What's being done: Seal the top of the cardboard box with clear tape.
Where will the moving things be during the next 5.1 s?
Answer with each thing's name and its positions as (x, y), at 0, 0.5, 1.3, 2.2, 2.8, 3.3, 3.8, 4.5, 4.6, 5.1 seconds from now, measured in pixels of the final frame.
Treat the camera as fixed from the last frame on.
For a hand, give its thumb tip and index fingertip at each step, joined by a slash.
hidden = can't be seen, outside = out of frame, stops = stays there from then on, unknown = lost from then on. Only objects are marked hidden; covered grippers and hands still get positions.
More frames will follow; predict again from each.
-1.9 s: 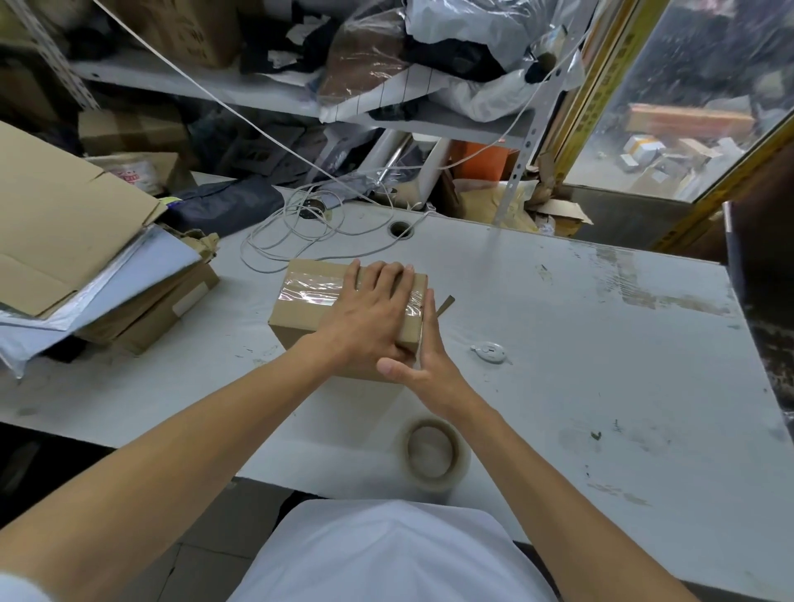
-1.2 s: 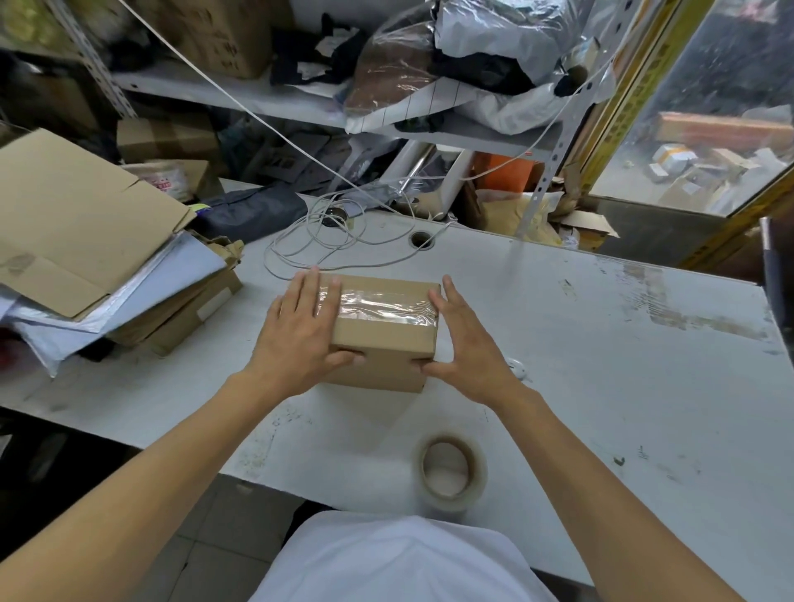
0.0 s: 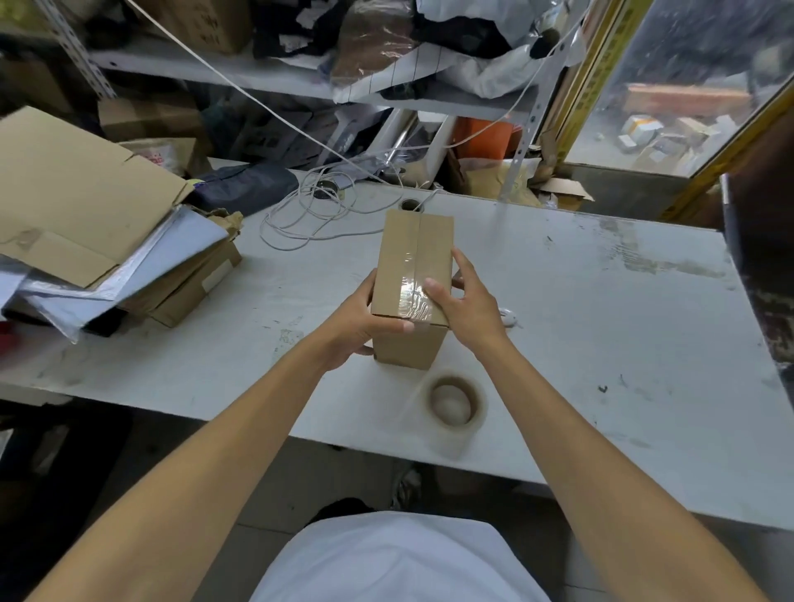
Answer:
roll of clear tape: (453, 403) (453, 403) (430, 447) (435, 431) (491, 226) (490, 184) (465, 183) (468, 201) (468, 203) (460, 218)
left hand: (415, 326)/(402, 272) (413, 408)/(396, 370) (416, 462)/(398, 393) (415, 428)/(411, 385) (473, 219)/(465, 176) (473, 173)/(469, 130) (447, 164)/(445, 134) (432, 163)/(437, 165) (431, 164)/(435, 167) (421, 173)/(421, 182)
right hand: (424, 277)/(450, 245) (462, 391)/(473, 376) (430, 479)/(427, 446) (430, 467)/(412, 437) (490, 248)/(473, 223) (485, 190)/(474, 181) (462, 191)/(453, 172) (466, 201)/(450, 187) (463, 205)/(449, 191) (454, 224)/(443, 194)

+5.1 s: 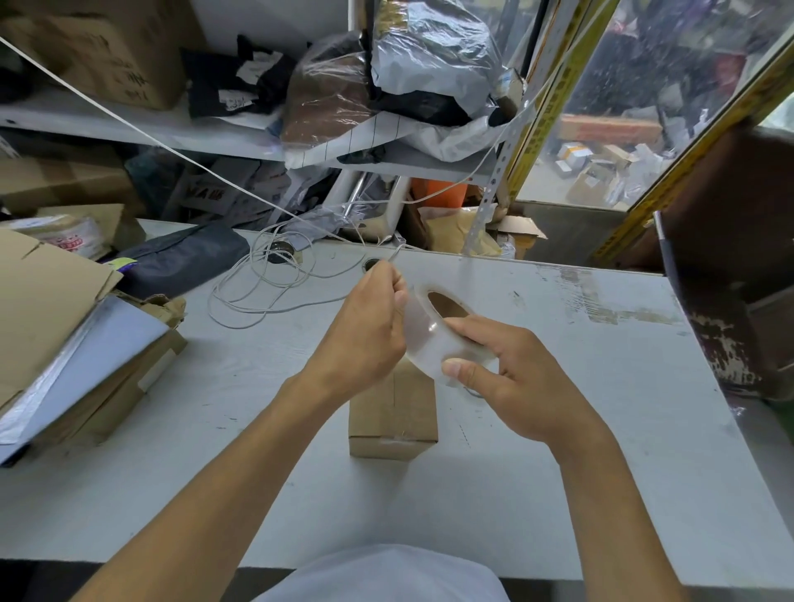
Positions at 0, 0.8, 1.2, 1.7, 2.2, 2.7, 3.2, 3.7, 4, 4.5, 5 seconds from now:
small brown cardboard box: (393, 401) (393, 401) (393, 401) (393, 401) (393, 401) (393, 401) (393, 401) (393, 401) (393, 401) (395, 378) (394, 376)
roll of clear tape: (444, 334) (465, 349) (466, 354) (478, 368) (480, 339) (466, 302) (446, 272) (437, 265) (429, 269) (429, 278) (429, 278)
left hand: (399, 288)/(400, 300) (418, 298)/(428, 287) (404, 300)/(408, 309) (419, 289)/(409, 295) (393, 287)/(379, 291) (348, 272)/(336, 279) (340, 284)/(331, 289) (340, 297)/(333, 302) (345, 302)/(338, 305) (350, 304)/(343, 304) (376, 310)/(375, 303)
right hand: (444, 358)/(429, 326) (462, 360)/(445, 325) (462, 356)/(444, 328) (469, 331)/(454, 319) (452, 347)/(466, 296) (439, 323)/(458, 294) (428, 286)/(454, 303) (424, 291)/(455, 310) (417, 296)/(456, 320) (419, 295)/(447, 322) (420, 295)/(438, 320)

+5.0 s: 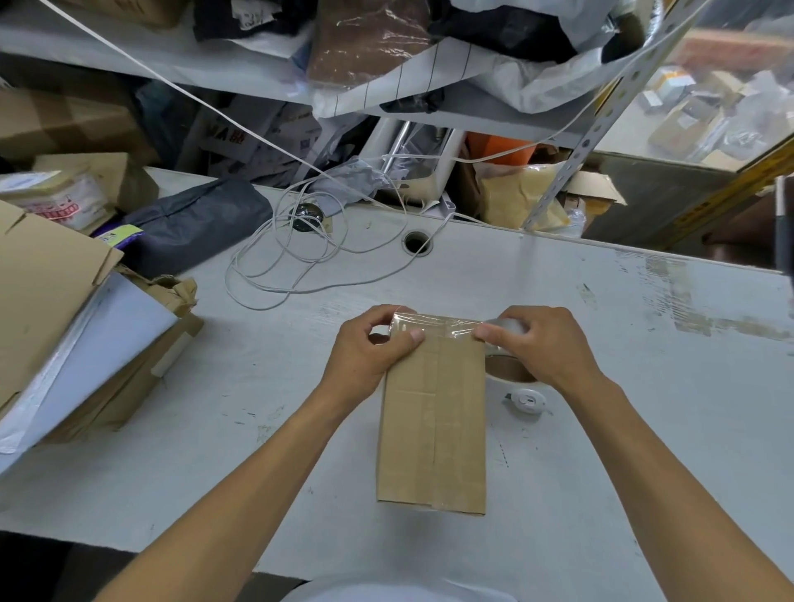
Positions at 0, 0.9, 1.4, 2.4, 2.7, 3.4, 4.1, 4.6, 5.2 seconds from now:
small brown cardboard box: (433, 411) (422, 411) (416, 406) (416, 416) (416, 416) (414, 415) (421, 414) (422, 485) (421, 525)
roll of clear tape: (507, 350) (510, 347) (527, 399) stops
small white oval cutter: (526, 401) (526, 401) (527, 401) (528, 341) (522, 337) (532, 367) (556, 380) (570, 387) (570, 387)
left hand: (418, 329)/(416, 316) (413, 325)/(422, 318) (409, 329)/(425, 320) (408, 331)/(422, 323) (409, 332)/(422, 322) (408, 333)/(420, 323) (412, 335)/(427, 328) (412, 396)/(421, 384) (411, 441)/(411, 414)
right hand: (478, 319)/(493, 338) (503, 342)/(502, 333) (526, 402)/(529, 391) (522, 334)/(525, 328) (516, 328)/(521, 328) (524, 362)/(522, 358) (567, 332)/(561, 334) (485, 403)/(484, 398) (484, 446)/(474, 431)

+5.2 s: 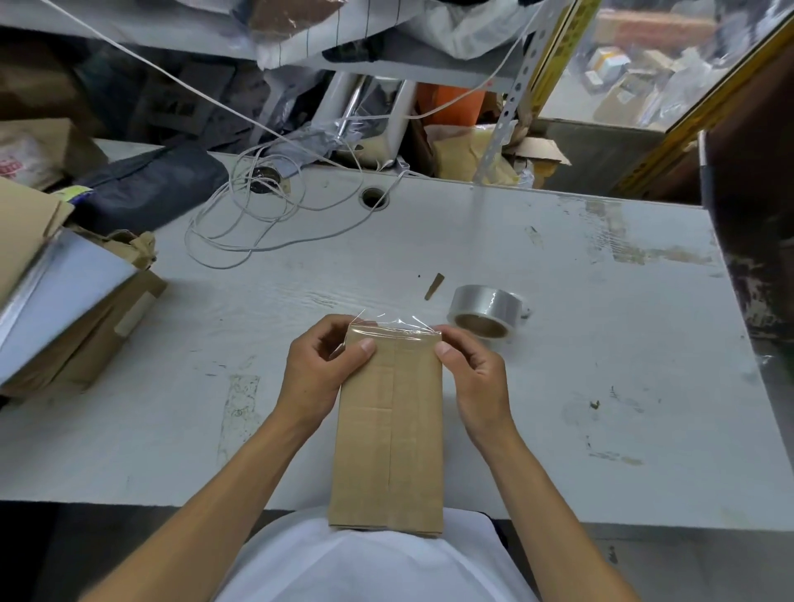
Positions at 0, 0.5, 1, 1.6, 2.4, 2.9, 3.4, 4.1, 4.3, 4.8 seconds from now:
small brown cardboard box: (390, 428) (395, 439) (397, 439) (397, 441) (399, 446) (399, 446) (387, 423) (379, 371) (386, 375) (388, 373)
left hand: (371, 341)/(370, 324) (384, 334)/(371, 348) (379, 324)/(372, 348) (374, 336)/(399, 329) (411, 363)/(399, 345) (402, 367)/(391, 346) (361, 368)/(335, 346) (384, 404)/(348, 322) (397, 411)/(350, 282) (413, 354)/(371, 254)
right hand: (438, 343)/(428, 329) (427, 341)/(422, 346) (422, 327)/(439, 352) (422, 337)/(421, 326) (409, 353)/(407, 345) (417, 360)/(411, 353) (373, 417)/(387, 352) (410, 323)/(414, 317) (419, 320)/(418, 318) (464, 322)/(486, 299)

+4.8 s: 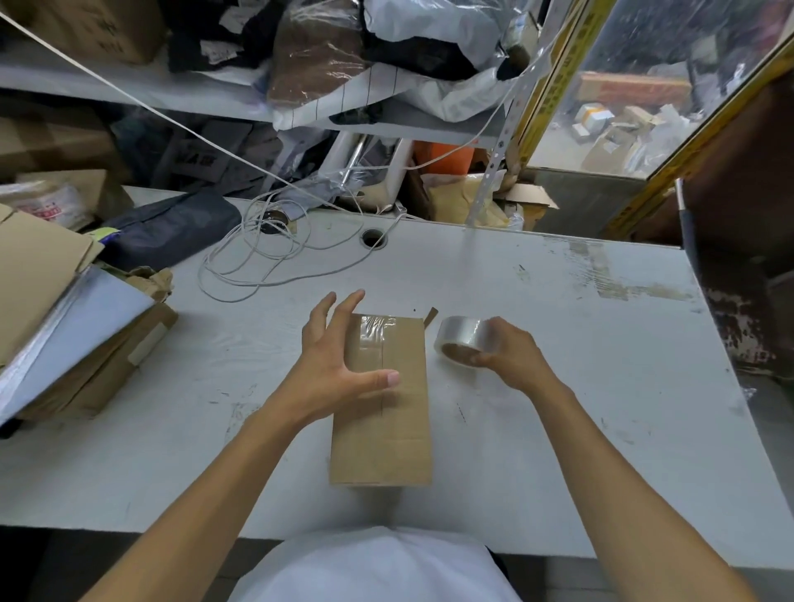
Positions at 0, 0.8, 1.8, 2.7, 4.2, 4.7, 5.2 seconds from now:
small brown cardboard box: (382, 400) (386, 397) (386, 397) (386, 397) (391, 397) (398, 408) (381, 403)
roll of clear tape: (466, 340) (466, 290) (485, 319) (449, 316) (445, 320) (444, 324) (470, 316)
left hand: (403, 379)/(367, 289) (429, 273)/(431, 282) (393, 271)/(384, 274) (346, 288)/(334, 290) (350, 318)/(338, 319) (368, 339)/(359, 319) (359, 333)/(365, 319)
right hand: (454, 353)/(475, 331) (440, 317)/(459, 266) (463, 299)/(482, 305) (429, 302)/(466, 324) (432, 314)/(447, 328) (429, 317)/(444, 330) (521, 321)/(523, 321)

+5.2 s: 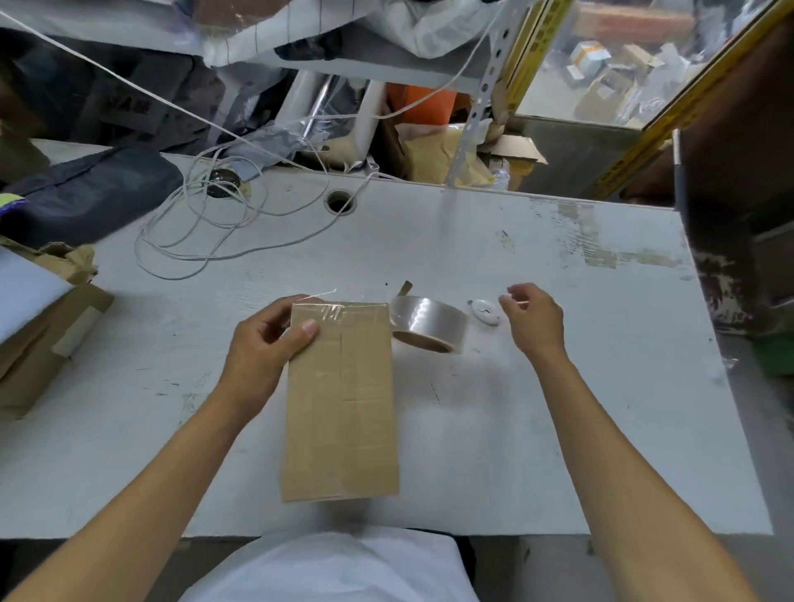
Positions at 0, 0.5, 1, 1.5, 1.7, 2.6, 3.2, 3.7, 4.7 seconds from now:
small brown cardboard box: (341, 400) (335, 399) (336, 401) (334, 403) (335, 401) (339, 403) (348, 419) (348, 456) (352, 448)
small white oval cutter: (485, 313) (500, 278) (426, 314) (429, 355) (443, 338) hidden hidden hidden (412, 318)
left hand: (313, 322)/(322, 304) (314, 320)/(324, 302) (313, 319)/(323, 302) (314, 321)/(326, 302) (315, 320)/(326, 302) (314, 322)/(324, 303) (319, 337)/(329, 317) (327, 356)/(336, 345) (337, 350)/(331, 354)
right hand: (502, 296)/(505, 295) (493, 277)/(493, 285) (423, 302)/(426, 304) (417, 343)/(419, 348) (439, 331)/(444, 334) (392, 322)/(390, 312) (394, 337)/(388, 315) (400, 372)/(380, 359) (381, 346)/(397, 370)

